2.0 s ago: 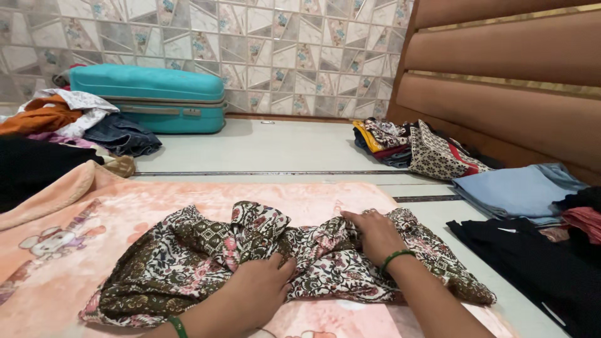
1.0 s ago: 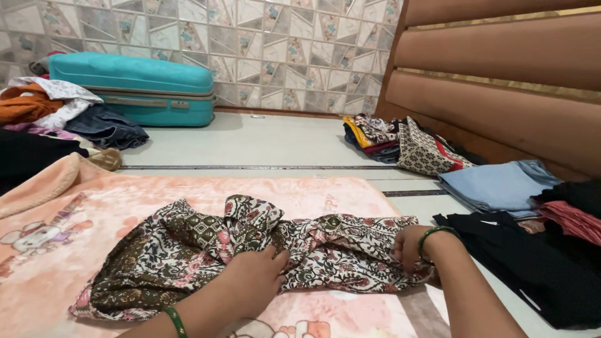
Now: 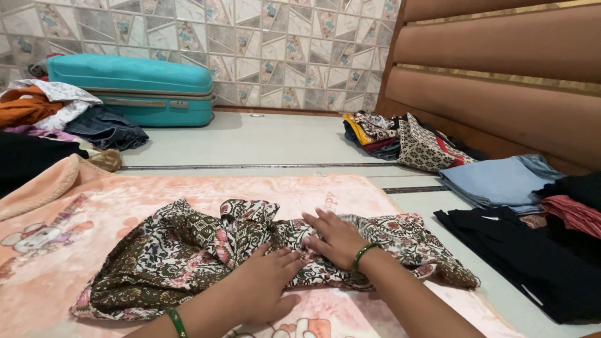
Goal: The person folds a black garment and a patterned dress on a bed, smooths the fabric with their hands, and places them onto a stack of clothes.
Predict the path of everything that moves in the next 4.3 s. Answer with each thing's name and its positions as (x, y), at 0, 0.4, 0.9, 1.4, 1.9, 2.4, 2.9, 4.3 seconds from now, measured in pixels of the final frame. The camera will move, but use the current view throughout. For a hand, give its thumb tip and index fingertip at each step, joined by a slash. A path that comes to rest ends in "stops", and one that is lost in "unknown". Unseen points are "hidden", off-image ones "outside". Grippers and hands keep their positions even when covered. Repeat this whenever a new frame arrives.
olive, white and pink patterned dress: (268, 244) (264, 244) (270, 254) (262, 259) (236, 260) (248, 256) (231, 269) (255, 265)
left hand: (296, 299)/(300, 258) (294, 299)/(300, 257) outside/(366, 308) outside (202, 226)/(213, 186) (179, 233)/(191, 203) (154, 232)/(175, 227) (178, 236)/(185, 234)
right hand: (309, 236)/(308, 212) (381, 236)/(395, 220) (338, 226)/(344, 216) (298, 240)/(302, 227) (267, 219)/(278, 196) (249, 221)/(256, 210) (246, 248)/(249, 237) outside

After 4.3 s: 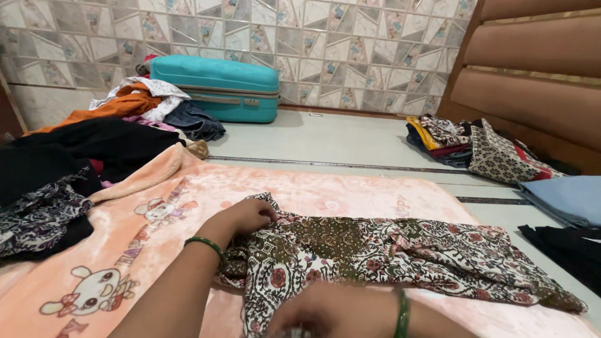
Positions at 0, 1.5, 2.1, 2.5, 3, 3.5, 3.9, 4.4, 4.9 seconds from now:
olive, white and pink patterned dress: (362, 253) (374, 251) (363, 251) (362, 250) (367, 251) (368, 253) (371, 253) (379, 253) (363, 247)
left hand: (267, 221)/(272, 220) (363, 279)/(346, 225) (359, 283)/(342, 225) (353, 279)/(331, 221) (382, 291)/(360, 229) (383, 290)/(359, 228) (384, 289)/(360, 228) (381, 286)/(363, 228) (459, 274)/(427, 228)
right hand: (311, 332)/(280, 316) (406, 230)/(402, 216) (360, 260)/(372, 222) (361, 260)/(374, 222) (360, 261)/(373, 222) (373, 248)/(392, 218) (380, 243)/(395, 220) (454, 245)/(479, 240) (450, 251)/(477, 237)

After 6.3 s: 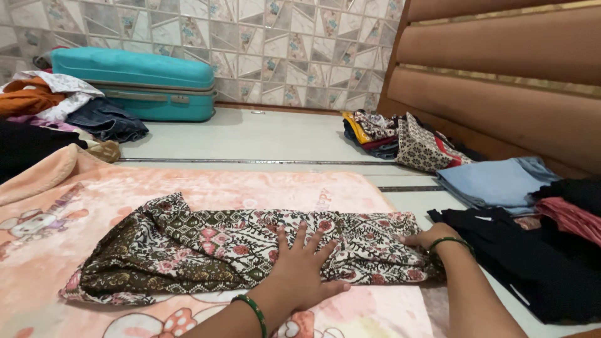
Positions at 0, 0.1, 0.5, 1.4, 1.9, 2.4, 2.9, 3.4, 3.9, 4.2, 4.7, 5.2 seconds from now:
olive, white and pink patterned dress: (258, 251) (256, 252) (257, 254) (218, 245) (217, 245) (199, 251) (179, 251) (206, 257) (206, 255) (207, 259) (213, 260) (189, 254)
left hand: (348, 288)/(333, 241) (348, 290)/(334, 242) (346, 292)/(331, 245) (153, 155)/(219, 180) (175, 199)/(166, 197) (135, 231)/(133, 226) (242, 228)/(236, 211) (205, 228)/(183, 212) (183, 249)/(176, 219) (188, 251)/(178, 222) (198, 250)/(195, 221) (221, 301)/(238, 259)
right hand: (401, 244)/(429, 244) (399, 243)/(429, 245) (394, 244)/(410, 242) (203, 185)/(216, 169) (239, 202)/(237, 199) (214, 259)/(224, 225) (209, 270)/(232, 228) (207, 273)/(236, 221) (218, 268)/(242, 221) (224, 239)/(246, 203) (252, 232)/(251, 206) (300, 278)/(249, 233)

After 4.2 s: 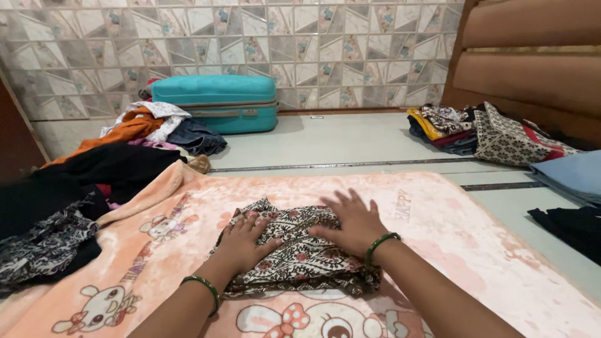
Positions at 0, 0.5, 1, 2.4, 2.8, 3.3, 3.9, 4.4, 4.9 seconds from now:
olive, white and pink patterned dress: (296, 251) (303, 252) (283, 246) (311, 255) (321, 270) (329, 283) (323, 287) (333, 282) (328, 280)
left hand: (278, 243)/(266, 217) (292, 242)/(284, 216) (319, 289)/(330, 251) (233, 214)/(234, 228) (245, 245)/(252, 236) (257, 234)/(253, 230) (272, 275)/(276, 272) (246, 303)/(249, 287) (252, 256)/(259, 263)
right hand: (313, 233)/(328, 199) (338, 226)/(333, 202) (388, 272)/(334, 227) (360, 200)/(372, 199) (372, 224)/(382, 233) (352, 239)/(351, 212) (305, 276)/(298, 273) (297, 243)/(298, 239) (301, 243)/(306, 226)

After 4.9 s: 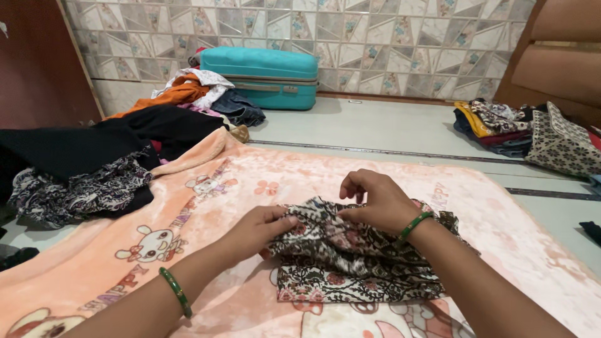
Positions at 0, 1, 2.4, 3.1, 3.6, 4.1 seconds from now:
olive, white and pink patterned dress: (362, 255) (357, 253) (346, 142) (350, 247) (341, 245) (340, 254)
left hand: (295, 220)/(300, 229) (352, 327)/(354, 330) (320, 106)/(311, 102) (310, 221)/(306, 246) (304, 212)/(298, 213) (333, 237)/(326, 209)
right hand: (342, 216)/(349, 200) (363, 231)/(355, 202) (386, 135)/(385, 125) (409, 218)/(405, 233) (387, 223)/(394, 205) (360, 258)/(362, 214)

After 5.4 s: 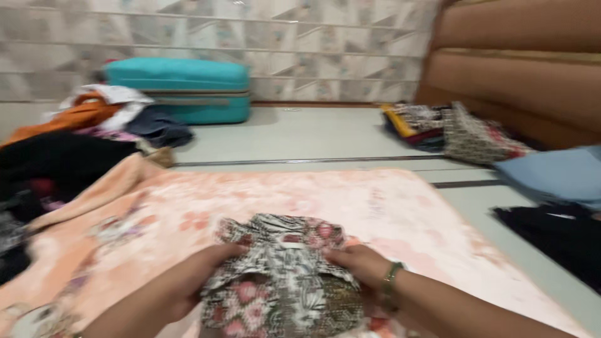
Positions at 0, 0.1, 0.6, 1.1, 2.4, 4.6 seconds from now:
olive, white and pink patterned dress: (282, 277) (280, 268) (485, 259) outside outside hidden
black and grey patterned garment: (11, 235) hidden hidden hidden hidden outside
left hand: (243, 252)/(254, 268) (253, 239)/(266, 257) (437, 206)/(449, 224) outside outside outside
right hand: (325, 253)/(331, 266) (326, 250)/(338, 267) (549, 224)/(505, 237) outside outside (0, 132)/(2, 125)

